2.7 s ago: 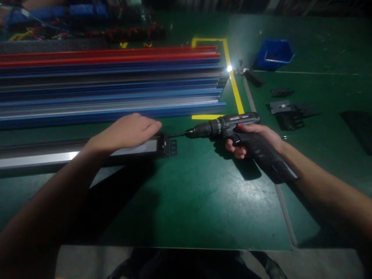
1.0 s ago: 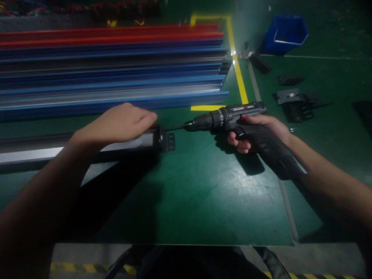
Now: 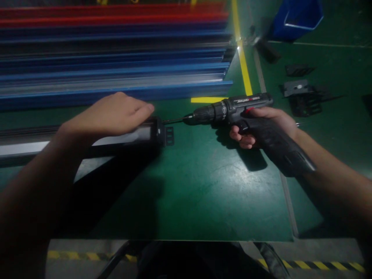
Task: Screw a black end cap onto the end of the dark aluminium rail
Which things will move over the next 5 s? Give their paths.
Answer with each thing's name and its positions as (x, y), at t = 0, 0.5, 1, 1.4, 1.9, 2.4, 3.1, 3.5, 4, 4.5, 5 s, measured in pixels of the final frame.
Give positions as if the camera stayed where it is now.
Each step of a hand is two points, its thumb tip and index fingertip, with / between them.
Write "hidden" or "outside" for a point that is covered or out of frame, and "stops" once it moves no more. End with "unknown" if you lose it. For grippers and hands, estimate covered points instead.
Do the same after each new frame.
left hand: (152, 110)/(139, 125) (151, 110)/(138, 124) (152, 111)/(141, 125) (153, 110)/(144, 125) (152, 111)/(147, 123) stops
right hand: (250, 110)/(234, 126) (247, 109)/(232, 123) (250, 111)/(236, 126) (249, 111)/(237, 126) (254, 114)/(236, 130) (252, 115)/(234, 127) (251, 116)/(237, 130) (252, 119)/(237, 129) (253, 122)/(235, 132) (251, 125)/(239, 133) (252, 125)/(239, 135)

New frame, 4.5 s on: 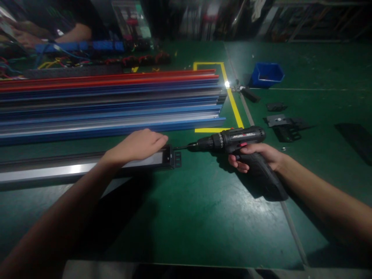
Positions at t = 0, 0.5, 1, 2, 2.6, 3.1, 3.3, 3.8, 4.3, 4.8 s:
right hand: (242, 151)/(233, 157) (242, 151)/(234, 159) (242, 151)/(234, 158) (240, 146)/(232, 156) (240, 146)/(232, 156) (240, 144)/(231, 155) (240, 143)/(231, 154) stops

